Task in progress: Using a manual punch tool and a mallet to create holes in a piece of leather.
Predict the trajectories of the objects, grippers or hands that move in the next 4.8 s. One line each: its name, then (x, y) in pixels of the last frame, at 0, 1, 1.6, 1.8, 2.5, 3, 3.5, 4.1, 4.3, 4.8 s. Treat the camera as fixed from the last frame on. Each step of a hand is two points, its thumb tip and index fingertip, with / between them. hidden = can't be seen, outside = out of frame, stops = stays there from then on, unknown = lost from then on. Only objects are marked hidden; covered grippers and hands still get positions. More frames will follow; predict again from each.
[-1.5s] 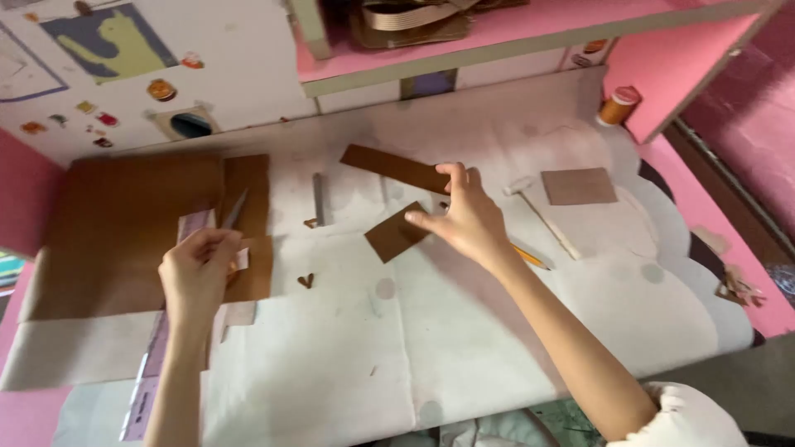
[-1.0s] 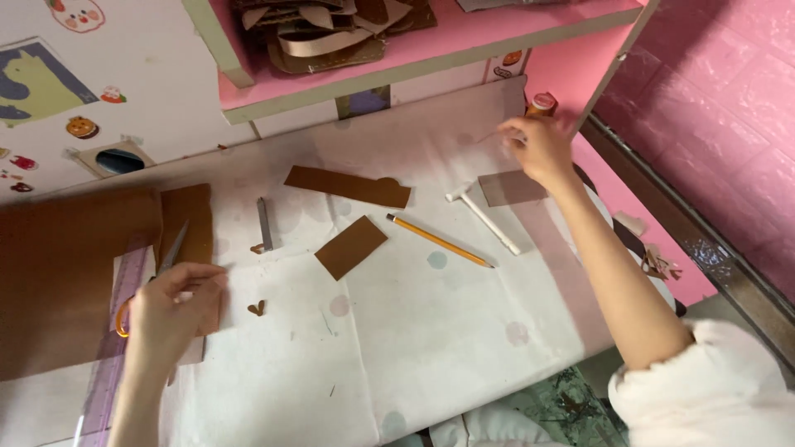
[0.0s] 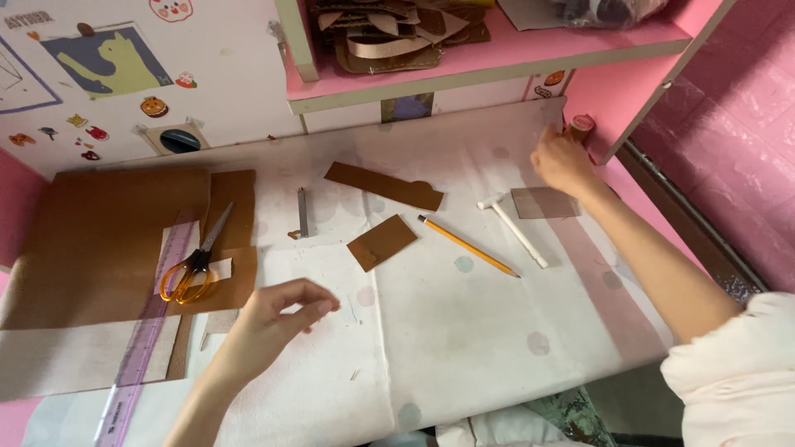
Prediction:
small brown leather rectangle: (381, 242) (381, 242) (380, 238) (384, 237) (372, 225) (344, 230) (328, 223) (357, 236) (356, 233) (378, 230)
needle with tan thread: hidden (339, 289) (297, 272) (283, 267) (234, 248) stops
left hand: (327, 302)/(338, 312) (172, 220)/(181, 226) (243, 221)/(249, 219) (348, 250)/(346, 243) (371, 249)/(367, 256) (342, 237)/(339, 211) (344, 247)/(348, 232) (355, 242)/(352, 232) (349, 243)/(353, 235) (361, 247)/(358, 239)
right hand: (536, 152)/(551, 133) (429, 293)/(433, 319) (382, 267)/(376, 263) (378, 271)/(379, 269) (374, 260)/(375, 247) (366, 247)/(360, 252) (363, 231)/(352, 227) (371, 230)/(367, 236) (379, 230)/(367, 236) (366, 233)/(369, 235)

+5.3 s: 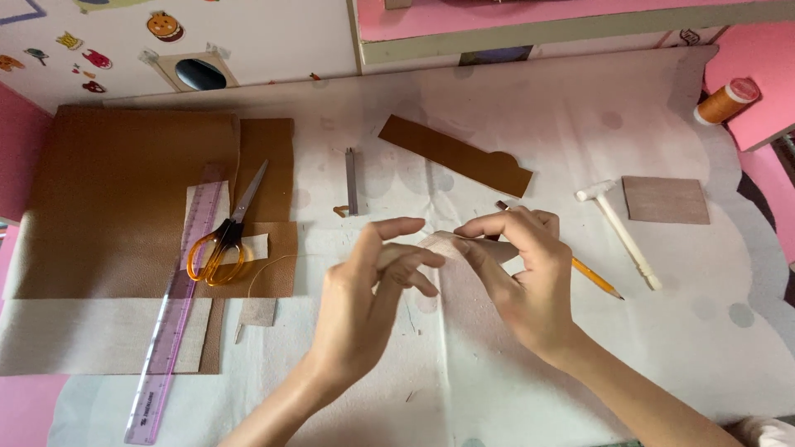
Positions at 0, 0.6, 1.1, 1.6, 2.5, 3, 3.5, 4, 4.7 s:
small brown leather rectangle: (472, 250) (465, 257) (447, 282) (446, 288) (486, 261) (474, 259) (441, 260) (418, 280) (419, 297)
needle with tan thread: (273, 261) (284, 262) (295, 266) (306, 271) (306, 270) (308, 270) (410, 322) (410, 302) hidden
left hand: (407, 255)/(418, 232) (414, 270)/(433, 247) (431, 296)/(436, 267) (426, 295)/(436, 283) (438, 303)/(424, 286) (441, 297)/(434, 307) (411, 253)/(405, 267) (416, 251)/(426, 263) (377, 214)/(398, 221)
right hand: (455, 242)/(462, 244) (453, 251)/(454, 251) (467, 282)/(457, 283) (477, 281)/(455, 290) (497, 284)/(479, 302) (511, 268)/(470, 273) (461, 246)/(451, 265) (422, 276)/(423, 281) (416, 294)/(414, 293)

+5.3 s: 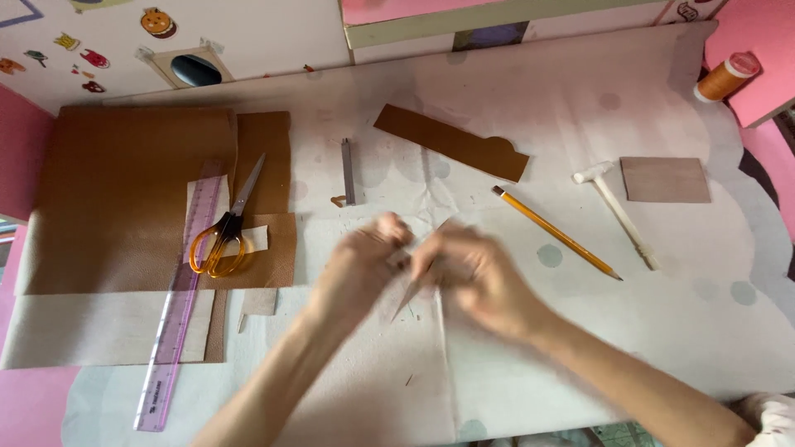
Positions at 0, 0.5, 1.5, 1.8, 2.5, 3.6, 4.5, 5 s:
small brown leather rectangle: (420, 276) (436, 261) (461, 223) (458, 236) (430, 242) (425, 250) stops
slim metal punch: (345, 171) (345, 171) (345, 171) (345, 171) (345, 171) (345, 171) (345, 171) (359, 188)
flat metal pronged punch: (350, 171) (350, 171) (350, 171) (350, 171) (350, 171) (350, 171) (350, 171) (334, 162)
needle with tan thread: hidden (342, 249) (284, 256) (400, 326) (332, 322) stops
left hand: (390, 224)/(401, 230) (245, 164)/(246, 153) (249, 185)/(256, 189) (422, 239)/(392, 264) (403, 247)/(388, 250) (220, 227)/(233, 227) (350, 185)/(335, 181) (307, 167)/(302, 161)
right hand: (409, 282)/(412, 286) (420, 283)/(417, 289) (471, 226)/(449, 243) (442, 252)/(447, 272) (451, 244)/(444, 218) (410, 256)/(407, 250) stops

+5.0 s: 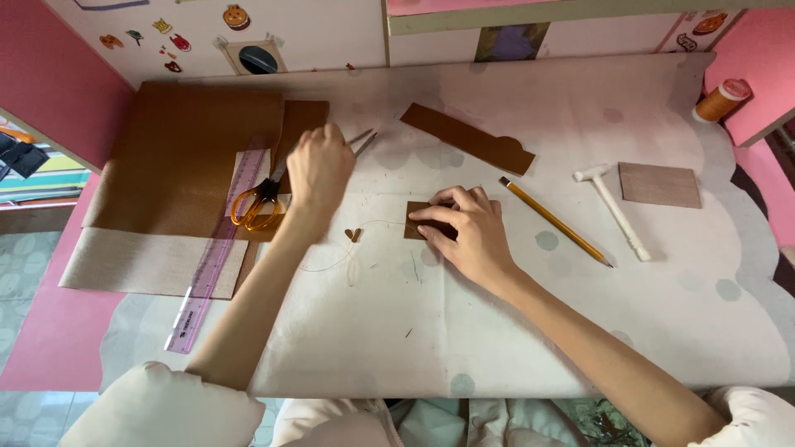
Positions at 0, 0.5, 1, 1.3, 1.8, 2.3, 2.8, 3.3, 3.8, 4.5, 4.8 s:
small brown leather rectangle: (435, 221) (435, 221) (435, 221) (435, 221) (435, 221) (435, 221) (435, 221) (435, 221) (426, 216) (418, 208) (421, 206)
slim metal punch: (381, 160) (392, 175) (403, 190) (407, 203) (407, 204) (409, 205) (375, 162) (346, 125) stops
flat metal pronged punch: (361, 145) (357, 151) (357, 151) (357, 151) (357, 151) (357, 151) (357, 151) (369, 147) (377, 170) (384, 193) (390, 197)
left hand: (338, 148)/(334, 144) (390, 192)/(382, 187) (414, 195)/(414, 195) (414, 204)/(413, 206) (415, 208)/(411, 212) (419, 211)/(411, 213) (316, 128)/(316, 120) (353, 161)/(343, 163) (391, 189)/(395, 179) (392, 201)/(402, 206) (395, 207)/(404, 211)
right hand: (421, 229)/(416, 220) (424, 227)/(419, 222) (426, 229)/(426, 222) (427, 230)/(426, 222) (426, 230)/(426, 224) (427, 230)/(426, 225) (423, 231)/(421, 225) (426, 225)/(421, 212) (425, 226)/(421, 201) (410, 232)/(406, 201) (410, 233)/(406, 200)

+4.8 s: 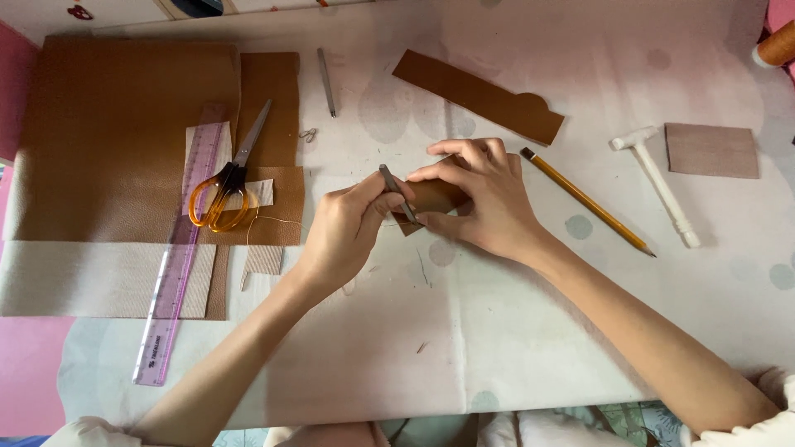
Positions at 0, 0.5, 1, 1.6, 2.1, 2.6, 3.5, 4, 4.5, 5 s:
small brown leather rectangle: (432, 199) (432, 199) (432, 199) (432, 199) (432, 199) (432, 199) (432, 199) (432, 199) (421, 187) (438, 196)
white mallet: (661, 187) (661, 187) (661, 187) (655, 178) (674, 166) (488, 215) (486, 221) (586, 149) (658, 135) (684, 149)
flat metal pronged punch: (397, 192) (398, 193) (408, 198) (413, 199) (411, 203) hidden hidden (411, 194) (359, 163) (419, 203)
left hand: (401, 196)/(412, 198) (401, 194)/(409, 201) (414, 200)/(403, 215) (394, 202)/(400, 219) (394, 203)/(401, 219) (396, 207)/(411, 213) (412, 204)/(406, 216) (399, 203)/(407, 216) (358, 156)/(383, 175) (392, 207)/(408, 218)
right hand: (418, 221)/(411, 181) (421, 222)/(414, 184) (425, 218)/(418, 175) (653, 206)/(696, 208) (708, 182)/(694, 221) (564, 256)/(564, 269) (559, 268)/(562, 262) (616, 234)/(610, 247) (686, 202)/(673, 274) (657, 249)/(639, 275)

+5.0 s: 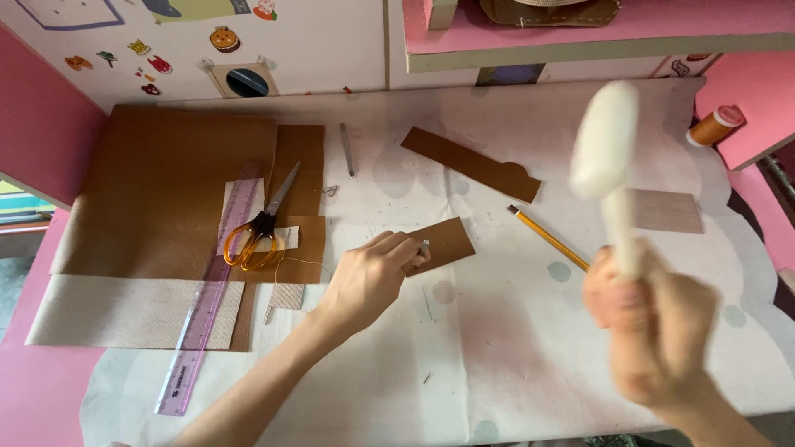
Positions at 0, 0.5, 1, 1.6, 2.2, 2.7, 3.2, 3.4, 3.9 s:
white mallet: (617, 211) (476, 195) (429, 188) (427, 188) (425, 190) (424, 190) (556, 211) (471, 252) (464, 264)
flat metal pronged punch: (425, 248) (418, 246) (416, 251) (406, 241) (410, 246) (413, 246) (417, 249) (419, 255) hidden
left hand: (400, 254)/(414, 262) (421, 256)/(409, 262) (409, 259)/(409, 257) (409, 249)/(398, 258) (410, 251)/(402, 261) (414, 253)/(406, 267) (397, 257)/(410, 260) (397, 259)/(404, 264) (395, 259)/(405, 265)
right hand: (604, 282)/(596, 304) (474, 267)/(499, 270) (431, 268)/(451, 250) (428, 269)/(446, 250) (430, 267)/(448, 251) (428, 267)/(448, 251) (578, 276)/(570, 291) (529, 290)/(547, 288) (556, 292)/(564, 291)

